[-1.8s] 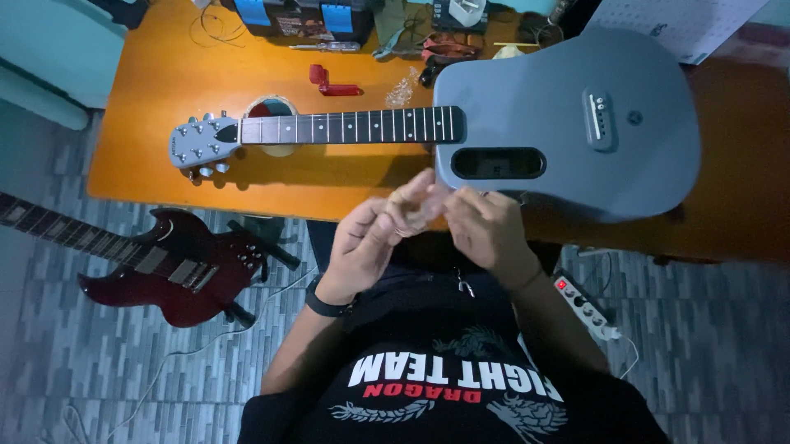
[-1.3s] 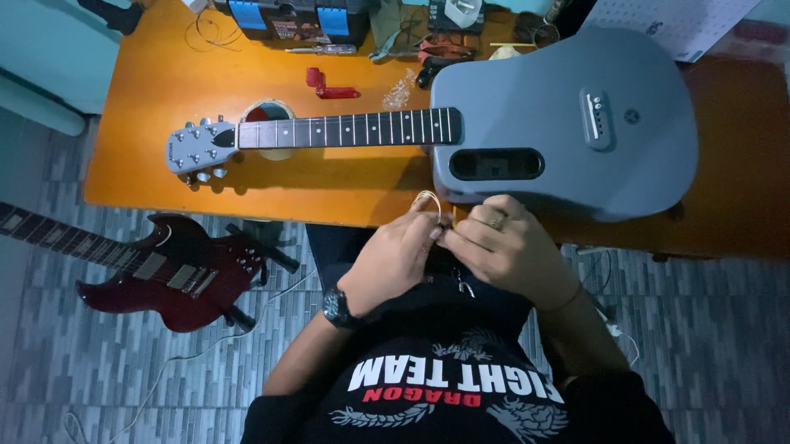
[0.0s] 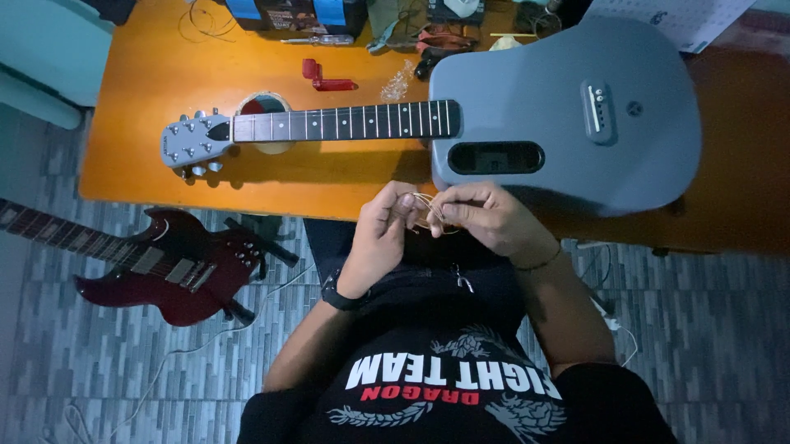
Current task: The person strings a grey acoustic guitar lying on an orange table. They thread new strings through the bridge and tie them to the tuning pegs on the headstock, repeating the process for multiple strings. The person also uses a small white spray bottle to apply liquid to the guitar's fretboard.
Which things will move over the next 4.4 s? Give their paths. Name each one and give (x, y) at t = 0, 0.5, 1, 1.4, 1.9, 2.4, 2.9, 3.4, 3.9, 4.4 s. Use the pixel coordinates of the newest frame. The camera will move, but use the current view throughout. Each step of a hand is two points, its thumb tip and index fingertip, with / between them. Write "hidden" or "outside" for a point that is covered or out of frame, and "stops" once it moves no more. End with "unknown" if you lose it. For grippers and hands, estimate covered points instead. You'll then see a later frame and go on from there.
coiled bronze guitar string: (423, 210) (419, 194) (426, 203) (428, 195) (438, 195) (428, 198) (421, 204) (427, 199) (426, 200) (420, 198)
left hand: (406, 197)/(422, 207) (396, 185)/(414, 194) (411, 189)/(428, 196) (410, 193)/(415, 196) (397, 184)/(402, 186) (440, 206)/(432, 202) (415, 200)/(397, 196) (386, 180)/(394, 172) (419, 200)/(419, 195) (408, 185)/(406, 191)
right hand: (443, 203)/(434, 215) (447, 202)/(444, 188) (443, 208)/(441, 225) (448, 176)/(456, 215) (451, 182)/(459, 220) (448, 189)/(449, 220) (448, 191)/(455, 228) (447, 186)/(459, 224) (441, 187)/(452, 225) (437, 186)/(444, 224)

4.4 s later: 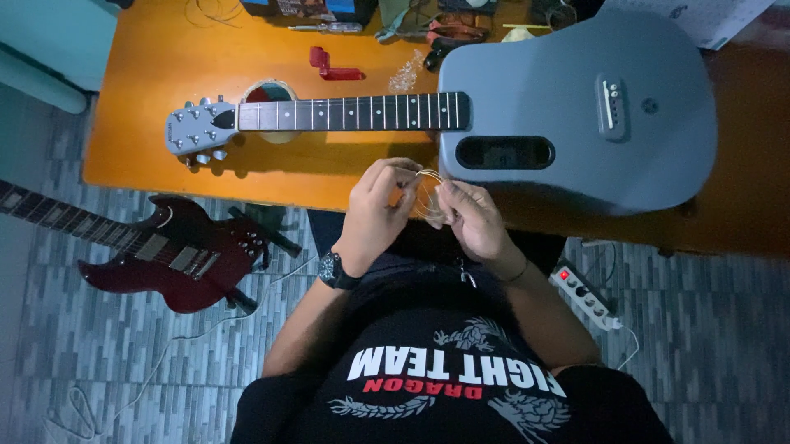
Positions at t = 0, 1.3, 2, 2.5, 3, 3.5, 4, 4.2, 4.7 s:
coiled bronze guitar string: (427, 192) (432, 191) (429, 194) (424, 188) (413, 188) (420, 188) (414, 181) (417, 184) (418, 187)
left hand: (415, 179)/(413, 184) (422, 190)/(426, 201) (411, 205)/(406, 201) (422, 197)/(410, 189) (403, 167)/(392, 166) (405, 171)/(405, 174) (397, 165)/(403, 174) (404, 165)/(398, 171) (403, 197)/(392, 190)
right hand: (446, 181)/(451, 220) (460, 171)/(452, 208) (462, 180)/(452, 199) (452, 186)/(438, 199) (435, 192)/(424, 211) (449, 181)/(438, 199) (441, 179)/(428, 195) (443, 179)/(431, 190) (446, 176)/(434, 191)

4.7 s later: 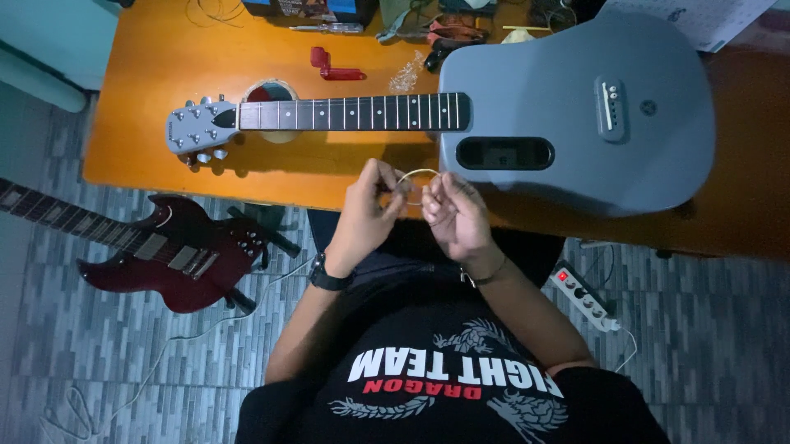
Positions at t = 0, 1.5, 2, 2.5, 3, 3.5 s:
coiled bronze guitar string: (418, 186) (413, 197) (419, 191) (404, 197) (417, 200) (395, 196)
left hand: (404, 196)/(393, 188) (408, 190)/(398, 193) (420, 203)/(411, 189) (395, 192)/(390, 186) (422, 218)/(416, 209) (392, 192)/(399, 195)
right hand: (447, 175)/(435, 190) (421, 194)/(422, 186) (432, 177)/(434, 180) (405, 213)/(417, 197) (419, 193)/(435, 192) (409, 196)/(412, 192)

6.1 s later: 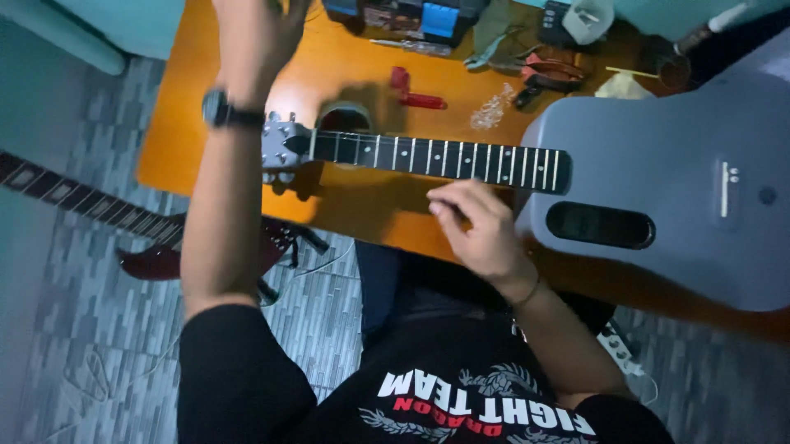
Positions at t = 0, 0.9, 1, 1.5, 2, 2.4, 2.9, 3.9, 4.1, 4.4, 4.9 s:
thin steel guitar string: hidden (263, 131) (265, 130) (256, 127) (252, 126) (257, 125) (248, 127) (255, 132) (257, 130) (248, 123) (254, 115)
left hand: (302, 20)/(290, 26) (249, 138)/(265, 124) (258, 139)/(267, 128) (239, 130)/(245, 127) (237, 127)/(238, 124) (249, 132)/(245, 124) (233, 128)/(235, 126) (247, 131)/(251, 133) (238, 130)/(254, 129) (239, 128)/(256, 129) (254, 119)/(254, 118)
right hand: (433, 207)/(428, 196) (274, 135)/(271, 123) (272, 137)/(276, 125) (283, 138)/(270, 128) (290, 137)/(277, 139) (266, 135)/(270, 129) (274, 137)/(270, 138) (258, 136)/(260, 135) (262, 137)/(262, 138) (274, 140)/(262, 141) (260, 139)/(262, 139)

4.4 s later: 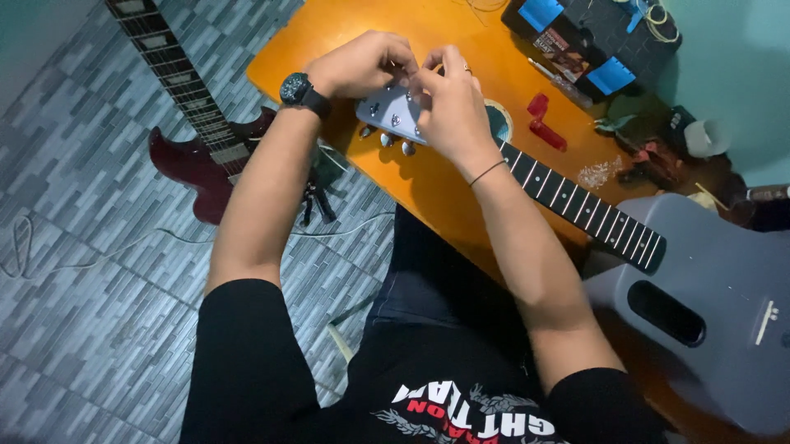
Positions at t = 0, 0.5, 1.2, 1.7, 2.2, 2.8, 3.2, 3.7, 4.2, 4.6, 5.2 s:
thin steel guitar string: (409, 76) (420, 72) (412, 80) (411, 84) (412, 84) (415, 81) (485, 107) (702, 298) outside outside outside
left hand: (390, 76)/(408, 85) (411, 75)/(411, 73) (401, 76)/(400, 74) (398, 80)/(406, 80) (397, 77)/(406, 79) (398, 78)/(410, 75) (452, 115)/(447, 113) (659, 280)/(665, 277) (781, 313)/outside (782, 308)/(786, 314) outside
right hand: (428, 105)/(418, 100) (416, 97)/(420, 99) (418, 93)/(423, 90) (433, 103)/(418, 96) (425, 100)/(421, 93) (433, 96)/(427, 92) (518, 111)/(504, 100) (743, 318)/(741, 310) outside outside outside

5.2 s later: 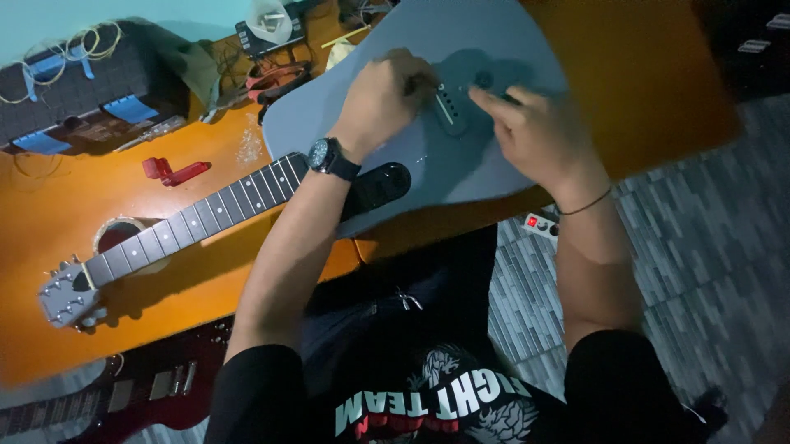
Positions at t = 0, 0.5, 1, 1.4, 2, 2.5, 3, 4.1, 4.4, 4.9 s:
thin steel guitar string: (438, 85) (434, 87) (441, 80) (443, 83) (439, 80) (440, 79) (456, 72) (450, 70) (440, 69) (358, 105)
small black hand tool: (486, 95) (463, 98) (469, 98) (474, 102) (550, 73) (564, 106) (577, 136) stops
left hand: (425, 84)/(436, 81) (428, 74)/(432, 83) (430, 78)/(439, 82) (427, 80)/(441, 82) (429, 84)/(445, 66) (441, 69)/(444, 64) (449, 74)/(449, 71) (417, 76)/(422, 71) (411, 62)/(416, 62) (282, 131)/(283, 139)
right hand: (496, 114)/(472, 90) (483, 118)/(473, 122) (482, 113)/(468, 115) (479, 113)/(466, 111) (548, 100)/(541, 56) (573, 93)/(561, 107) (475, 89)/(469, 59) (464, 80)/(456, 69) (476, 82)/(476, 82) (416, 71)/(422, 57)

